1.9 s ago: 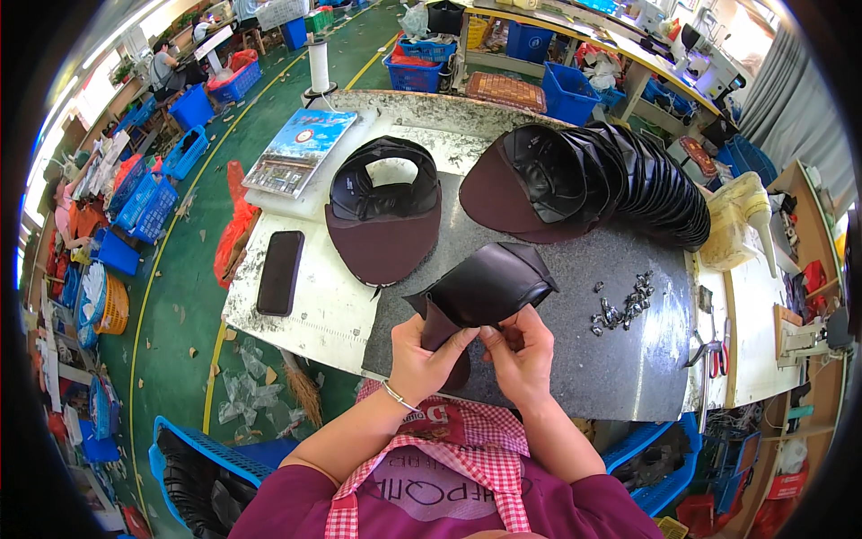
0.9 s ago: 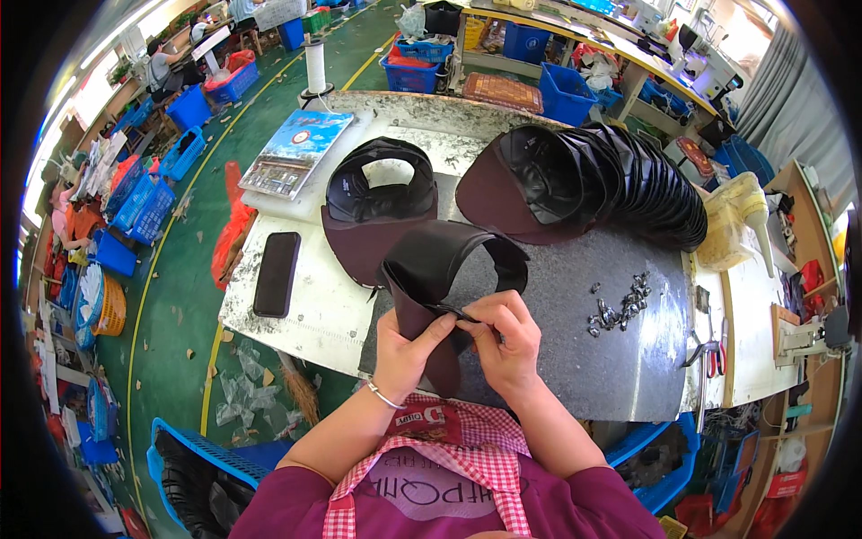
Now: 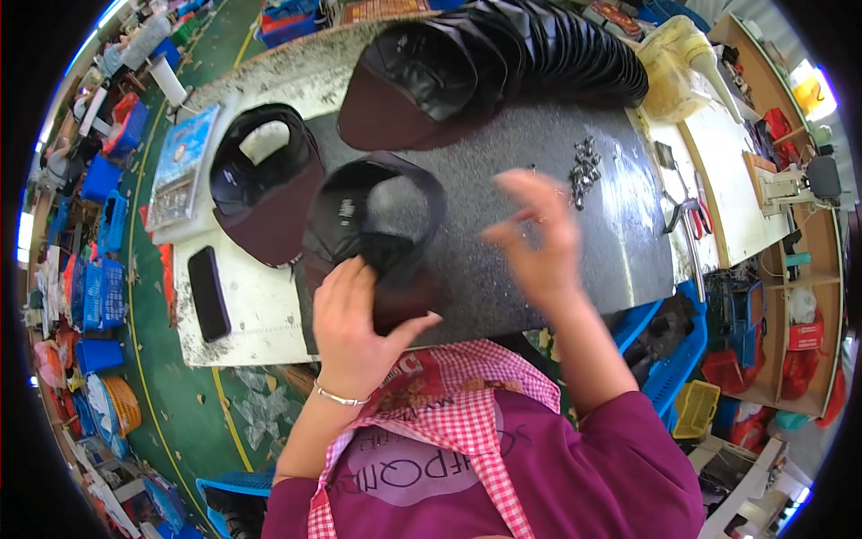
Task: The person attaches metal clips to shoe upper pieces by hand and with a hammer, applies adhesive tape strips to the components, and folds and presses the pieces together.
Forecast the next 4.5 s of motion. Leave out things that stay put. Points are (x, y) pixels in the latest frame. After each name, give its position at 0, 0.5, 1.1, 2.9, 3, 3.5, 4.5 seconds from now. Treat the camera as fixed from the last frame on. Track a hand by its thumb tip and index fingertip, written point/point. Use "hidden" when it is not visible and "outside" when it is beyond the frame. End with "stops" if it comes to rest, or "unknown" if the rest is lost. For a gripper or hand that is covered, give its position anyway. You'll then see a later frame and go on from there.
black shoe upper with maroon toe lining: (374, 243) (406, 258) (398, 266) (369, 249) (363, 246) (285, 169) (271, 180)
black shoe upper with maroon toe lining: (415, 85) (415, 85) (415, 85) (415, 85) (415, 85) (454, 87) (396, 241)
metal-handled hammer: (688, 236) (698, 232) (467, 238) (676, 267) stops
left hand: (426, 314)/(380, 268) (404, 252)/(415, 227) (414, 280)/(418, 269) (437, 315)/(432, 261) (420, 307)/(412, 256) (261, 190)/(259, 161) (418, 284)/(405, 250)
right hand: (511, 224)/(527, 188) (708, 253)/(714, 254) (515, 265)/(516, 272) (422, 177)/(406, 151) (422, 155)/(402, 131) (497, 35)/(482, 2) (397, 240)/(400, 236)

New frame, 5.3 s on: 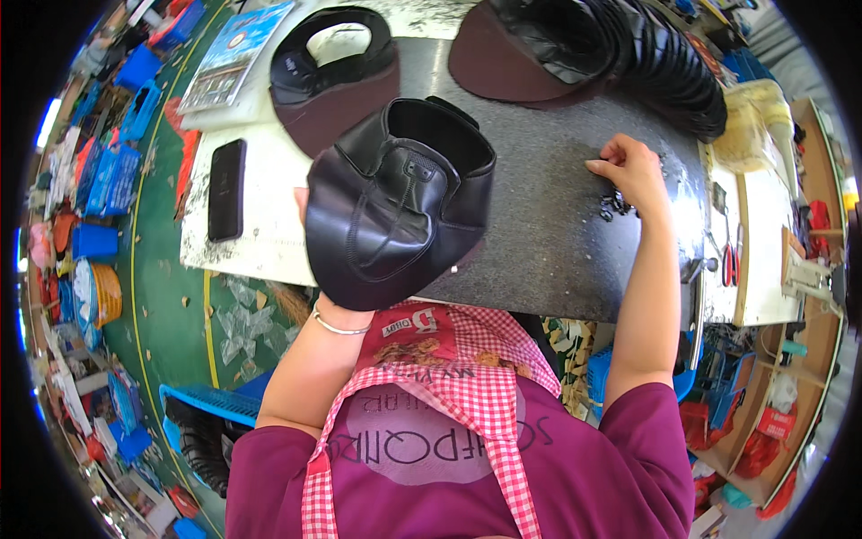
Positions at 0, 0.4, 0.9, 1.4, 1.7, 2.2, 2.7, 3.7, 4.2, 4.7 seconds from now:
black shoe upper with maroon toe lining: (400, 202) (415, 195) (416, 196) (420, 195) (421, 193) (423, 190) (423, 185) (436, 177) (440, 168) (468, 177)
small metal clip: hidden (443, 192) (442, 216) (444, 226) (450, 224) (461, 223) (456, 223) hidden hidden hidden
left hand: (284, 191)/(377, 145) (395, 196)/(409, 188) (417, 214)/(415, 206) (425, 223)/(421, 216) (430, 232)/(427, 221) (452, 237)/(432, 221) (442, 226)/(426, 203) (458, 199)/(447, 181) (467, 196)/(454, 178) (481, 214)/(461, 192)
right hand: (596, 163)/(611, 153) (464, 191)/(465, 184) (459, 227)/(451, 212) (473, 238)/(451, 221) (462, 234)/(459, 218) (466, 231)/(467, 221) (464, 232)/(470, 206) (478, 201)/(485, 195) (482, 190)/(489, 187) (498, 200)/(503, 193)

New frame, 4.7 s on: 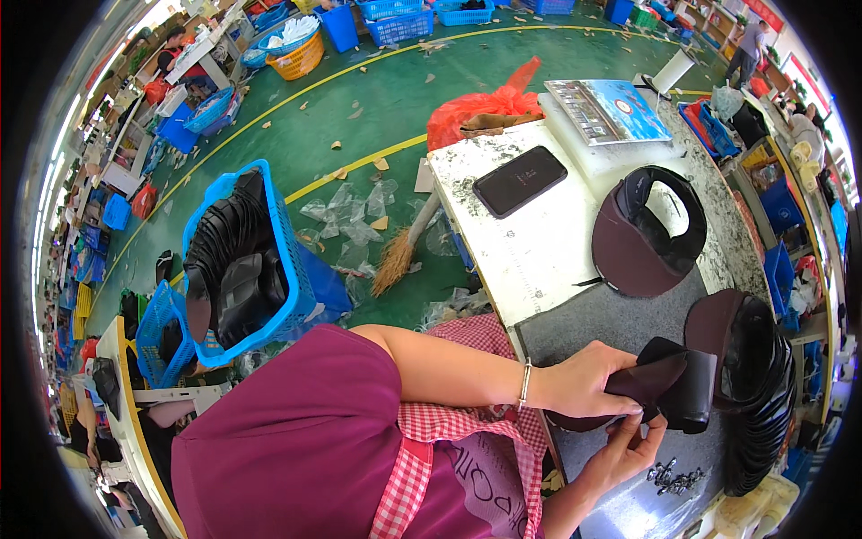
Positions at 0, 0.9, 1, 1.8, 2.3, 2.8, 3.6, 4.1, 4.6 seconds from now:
black shoe upper with maroon toe lining: (649, 385) (655, 358) (656, 353) (647, 345) (645, 356) (612, 394) (605, 396) (613, 398) (601, 387)
metal-handled hammer: outside outside outside outside outside outside (635, 441) outside outside
left hand: (632, 411)/(634, 386) (641, 387)/(636, 362) (643, 384)/(636, 360) (634, 377)/(638, 361) (611, 407)/(625, 361) (604, 387)/(634, 382) (595, 398)/(601, 396) (608, 389)/(616, 390) (624, 222)/(647, 216)
right hand: (636, 409)/(639, 408) (644, 391)/(650, 389) (645, 389)/(652, 387) (633, 382)/(639, 387) (626, 398)/(654, 393) outside (608, 461)/(617, 460) outside (667, 370)/(690, 337)

